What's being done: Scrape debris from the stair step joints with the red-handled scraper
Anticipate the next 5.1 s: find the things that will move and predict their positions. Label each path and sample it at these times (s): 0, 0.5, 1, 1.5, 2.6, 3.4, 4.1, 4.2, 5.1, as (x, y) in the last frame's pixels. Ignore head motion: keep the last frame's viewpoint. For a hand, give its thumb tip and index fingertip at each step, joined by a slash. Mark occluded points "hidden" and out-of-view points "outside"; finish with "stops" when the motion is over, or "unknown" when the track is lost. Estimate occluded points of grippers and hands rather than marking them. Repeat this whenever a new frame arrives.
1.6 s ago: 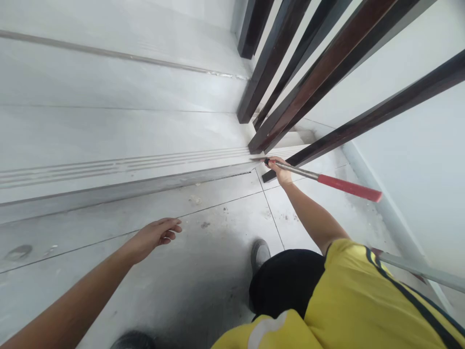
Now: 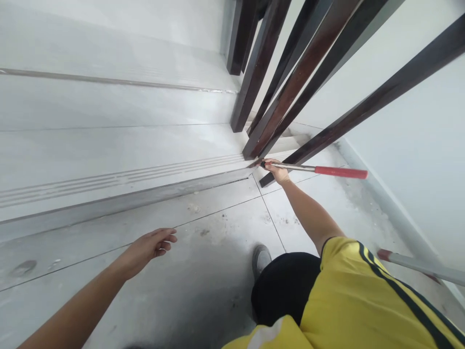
red-handled metal scraper: hidden (335, 157) (314, 145) (288, 139) (295, 177) (288, 174) (277, 193) (274, 184) (255, 153)

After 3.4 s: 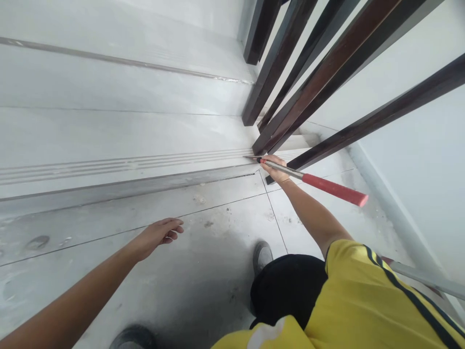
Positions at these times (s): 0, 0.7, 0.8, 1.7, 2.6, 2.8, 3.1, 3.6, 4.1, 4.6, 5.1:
red-handled metal scraper: (299, 175) (286, 194) (284, 184) (267, 151) (274, 145) (269, 163) (272, 180) (277, 206) (310, 197) (216, 220) (202, 218)
left hand: (182, 220)/(184, 224) (179, 221)/(182, 225) (178, 220)/(180, 225) (177, 221)/(180, 225) (173, 219)/(176, 225) (168, 224)/(171, 229) (171, 222)/(174, 228) (177, 224)/(178, 229) (181, 223)/(182, 229) (207, 232)/(218, 236) (195, 245)/(194, 239)
right hand: (262, 167)/(262, 163) (255, 168)/(255, 166) (254, 168)/(253, 166) (250, 158)/(254, 159) (232, 165)/(236, 165) (239, 161)/(241, 159) (223, 188)/(224, 187) (243, 194)/(242, 190) (274, 175)/(274, 171) (233, 192)/(231, 192) (220, 193)/(218, 191)

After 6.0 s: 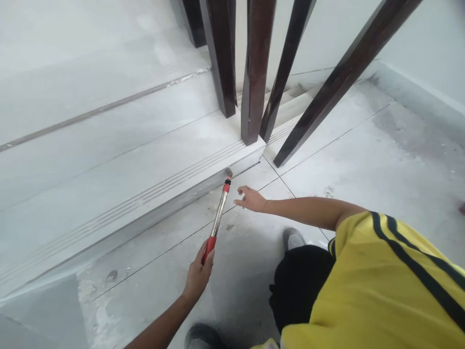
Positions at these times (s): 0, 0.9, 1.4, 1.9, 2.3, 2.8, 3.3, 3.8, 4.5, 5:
red-handled metal scraper: (218, 216) (250, 197) (252, 196) (255, 192) (255, 196) (273, 184) (291, 178) (288, 196) (279, 187) (291, 196)
left hand: (214, 251)/(209, 242) (250, 224)/(239, 217) (255, 219)/(243, 212) (257, 219)/(245, 211) (261, 216)/(248, 207) (296, 195)/(274, 185) (324, 183)/(302, 177) (272, 210)/(269, 208) (256, 217)/(255, 216) (257, 218)/(255, 217)
right hand: (232, 202)/(233, 194) (248, 182)/(250, 183) (250, 180)/(252, 180) (251, 180)/(252, 181) (253, 180)/(253, 181) (262, 171)/(265, 173) (270, 167)/(272, 169) (265, 174)/(267, 174) stops

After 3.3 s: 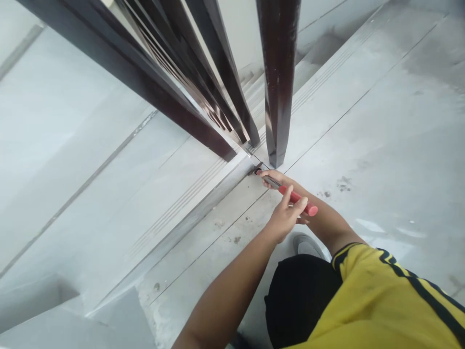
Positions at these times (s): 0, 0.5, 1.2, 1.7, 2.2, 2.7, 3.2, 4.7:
red-handled metal scraper: (280, 188) (283, 205) (274, 196) (282, 210) (262, 203) (266, 213) (248, 218) (229, 248)
left hand: (308, 198)/(291, 186) (265, 228)/(265, 222) (250, 237)/(252, 232) (251, 237)/(253, 233) (245, 239)/(248, 234) (246, 242)/(249, 236) (212, 254)/(216, 247) (190, 295)/(203, 283)
right hand: (261, 175)/(263, 177) (255, 186)/(257, 185) (253, 185)/(255, 186) (248, 187)/(251, 188) (245, 192)/(246, 193) (235, 199)/(237, 199) (228, 208)/(229, 208) (204, 234)/(210, 231)

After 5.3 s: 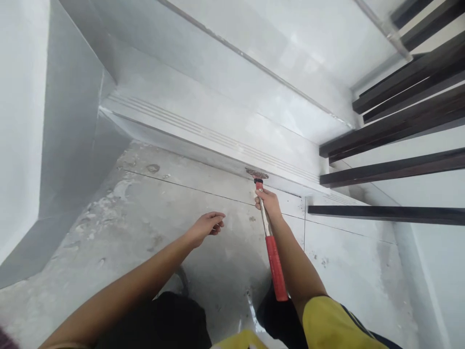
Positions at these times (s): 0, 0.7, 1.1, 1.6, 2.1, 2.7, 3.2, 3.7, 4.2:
red-handled metal scraper: (267, 231) (238, 225) (232, 233) (239, 222) (234, 222) (244, 217) (260, 230) (267, 222) (282, 234)
left hand: (226, 219)/(226, 220) (234, 229)/(233, 233) (235, 251)/(242, 252) (247, 236)/(237, 247) (247, 236)/(238, 242) (258, 238)/(250, 244) (271, 244)/(265, 252) (277, 237)/(271, 253) (249, 237)/(244, 245)
right hand: (252, 192)/(253, 193) (237, 196)/(239, 198) (237, 197)/(240, 200) (242, 189)/(245, 192) (241, 186)/(243, 192) (249, 191)/(252, 196) (260, 191)/(262, 197) (267, 196)/(270, 199) (279, 198)/(281, 203)

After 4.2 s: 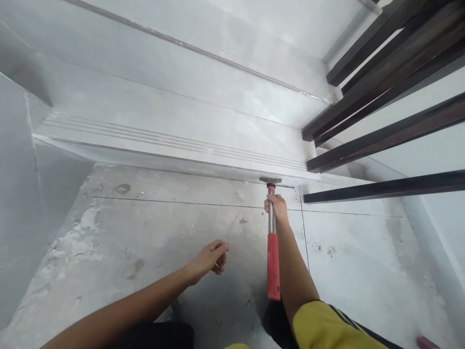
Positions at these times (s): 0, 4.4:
red-handled metal scraper: (272, 231) (159, 208)
left hand: (231, 243)/(228, 252) (128, 233)/(129, 237)
right hand: (264, 192)/(268, 196) (177, 183)/(181, 185)

